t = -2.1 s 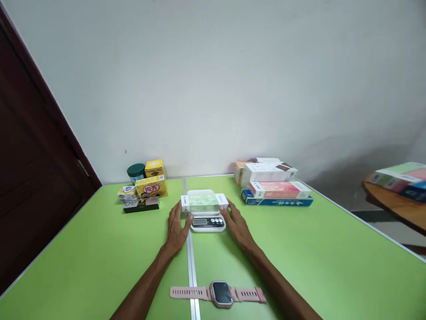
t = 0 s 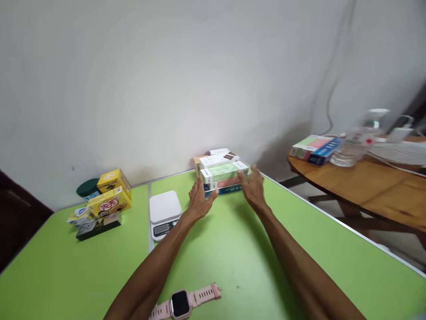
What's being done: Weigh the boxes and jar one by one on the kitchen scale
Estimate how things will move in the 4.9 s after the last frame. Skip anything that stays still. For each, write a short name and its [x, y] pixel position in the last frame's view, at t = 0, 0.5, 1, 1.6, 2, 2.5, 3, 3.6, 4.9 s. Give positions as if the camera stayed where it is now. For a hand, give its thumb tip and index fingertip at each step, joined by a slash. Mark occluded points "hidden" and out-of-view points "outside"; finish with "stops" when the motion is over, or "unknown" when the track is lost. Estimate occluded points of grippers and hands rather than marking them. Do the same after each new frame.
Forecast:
black and white long box: [99, 226] [99, 226] [101, 229] [155, 206] [165, 206] [165, 206] [167, 206] [224, 165] [226, 166]
left hand: [218, 192]/[203, 176] [99, 234]/[79, 232] [88, 234]/[83, 233] [141, 225]/[133, 211] [136, 220]/[131, 213] [134, 222]/[130, 216] [155, 221]/[145, 208] [219, 179]/[203, 164] [108, 215]/[95, 209]
right hand: [242, 170]/[251, 165] [142, 221]/[145, 207] [103, 230]/[120, 214] [164, 209]/[173, 192] [187, 204]/[191, 197] [188, 209]/[190, 203] [177, 208]/[183, 193] [237, 160]/[245, 153] [113, 196]/[121, 190]

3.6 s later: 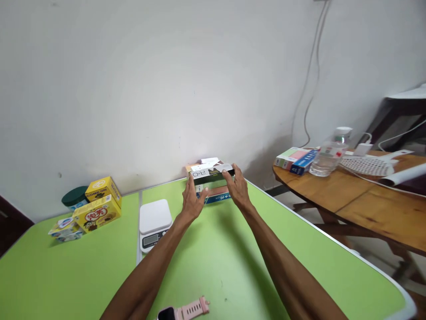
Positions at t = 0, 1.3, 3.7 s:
long yellow snack box: [97, 214] [106, 212] [189, 202]
left hand: [207, 188]/[193, 173] [93, 226]/[79, 219] [192, 223]/[174, 199]
right hand: [224, 169]/[231, 163] [99, 205]/[109, 199] [199, 202]/[202, 192]

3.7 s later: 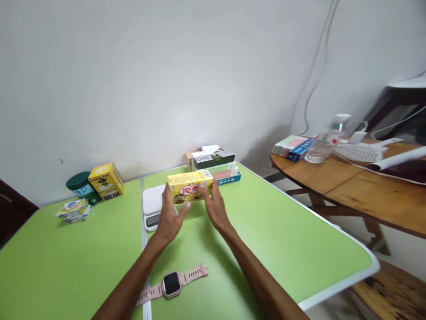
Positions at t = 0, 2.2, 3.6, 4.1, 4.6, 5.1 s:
long yellow snack box: [190, 187] [230, 180] stops
small white and yellow soap box: [74, 211] [86, 226] [140, 201] [153, 198] stops
left hand: [194, 204]/[176, 183] [73, 232]/[77, 229] [137, 214]/[137, 199] [144, 213]/[138, 193] [132, 217]/[125, 208] [149, 207]/[148, 195]
right hand: [201, 184]/[203, 176] [88, 229]/[97, 211] [150, 209]/[152, 199] [163, 206]/[164, 189] [173, 202]/[177, 196] [158, 206]/[160, 195]

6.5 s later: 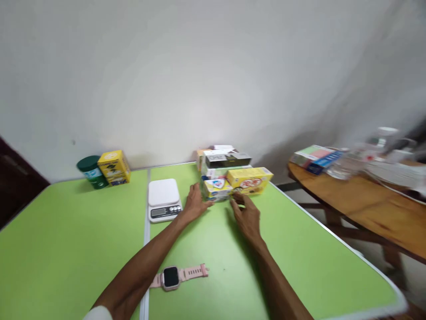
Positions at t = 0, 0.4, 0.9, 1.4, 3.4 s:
yellow COME ON carton: [114, 167] [114, 167] [115, 169] [117, 172] [163, 176]
left hand: [214, 204]/[205, 185] [119, 199]/[108, 191] [112, 187]/[100, 181] [123, 185]/[112, 180] [162, 187]/[155, 174]
right hand: [233, 200]/[233, 196] [150, 197]/[151, 192] [112, 169]/[125, 156] [114, 177]/[123, 166] [168, 183]/[172, 173]

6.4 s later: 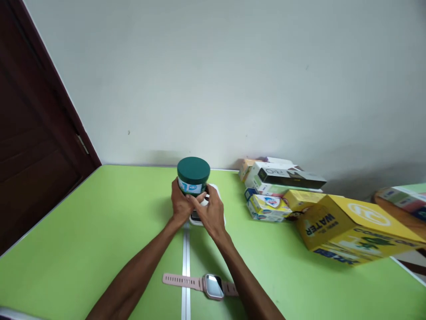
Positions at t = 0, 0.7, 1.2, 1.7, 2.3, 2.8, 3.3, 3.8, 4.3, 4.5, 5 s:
yellow COME ON carton: [353, 229] [353, 229] [353, 229] [353, 229] [353, 229] [353, 229] [353, 229] [363, 243] [389, 314] [285, 232] [206, 183]
green lidded jar: [193, 179] [206, 184] [205, 184] [204, 181] [289, 219] [293, 217] [300, 222] stops
left hand: [202, 194]/[183, 180] [205, 204]/[183, 181] [176, 202]/[163, 189] [215, 191]/[199, 174] [307, 243]/[275, 205] [307, 238]/[279, 203] [376, 307]/[336, 246] [389, 309]/[327, 238] outside/[324, 290] [272, 258]/[255, 237] [202, 192]/[195, 189]
right hand: [188, 194]/[198, 183] [229, 203]/[229, 196] [232, 213]/[235, 205] [201, 199]/[217, 182] [281, 240]/[302, 221] [289, 242]/[308, 224] outside/[389, 240] outside/[366, 231] outside/[356, 290] [304, 255]/[278, 224] [213, 181]/[211, 176]

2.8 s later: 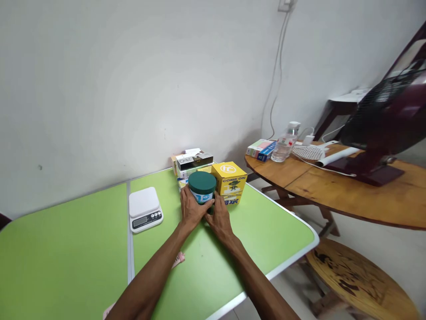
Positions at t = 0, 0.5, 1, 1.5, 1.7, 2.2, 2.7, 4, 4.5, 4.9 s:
yellow COME ON carton: [230, 182] [230, 182] [234, 188] [239, 223] [189, 204] [141, 190] [142, 192] [89, 201] [92, 190] [91, 189]
left hand: [211, 200]/[192, 184] [237, 223]/[220, 198] [248, 221]/[220, 195] [229, 247]/[214, 230] [180, 227]/[170, 217] [137, 200]/[130, 200] [107, 220]/[109, 219] [91, 207]/[87, 198] [99, 194]/[94, 191] [96, 197]/[78, 194]
right hand: [205, 209]/[211, 190] [260, 178]/[242, 181] [250, 175]/[233, 181] [240, 236]/[230, 219] [191, 214]/[186, 200] [138, 187]/[142, 182] unknown

